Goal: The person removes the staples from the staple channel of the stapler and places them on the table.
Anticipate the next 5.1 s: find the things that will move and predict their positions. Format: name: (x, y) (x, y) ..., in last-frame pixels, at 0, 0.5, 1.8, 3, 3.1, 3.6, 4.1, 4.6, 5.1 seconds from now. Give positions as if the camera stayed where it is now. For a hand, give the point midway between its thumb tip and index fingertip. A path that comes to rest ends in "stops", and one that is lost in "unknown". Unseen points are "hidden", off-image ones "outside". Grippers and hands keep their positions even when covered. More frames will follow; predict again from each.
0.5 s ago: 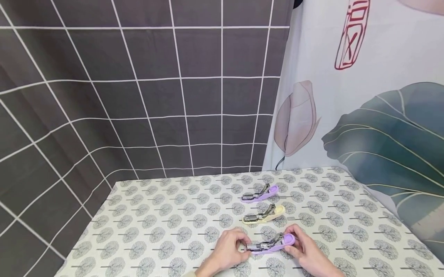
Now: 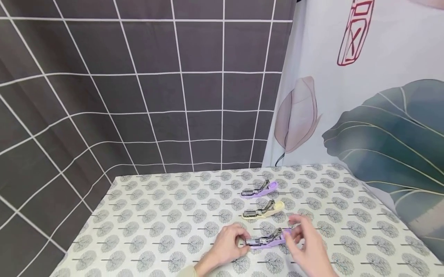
silver strip of staples: hidden (254, 242) (251, 243) (253, 241) (254, 241) (262, 235) (274, 230) (289, 227) (298, 229)
right hand: (288, 230) (261, 247) (255, 248) (255, 244) (256, 243) (259, 238) (271, 232) (291, 227) (305, 229)

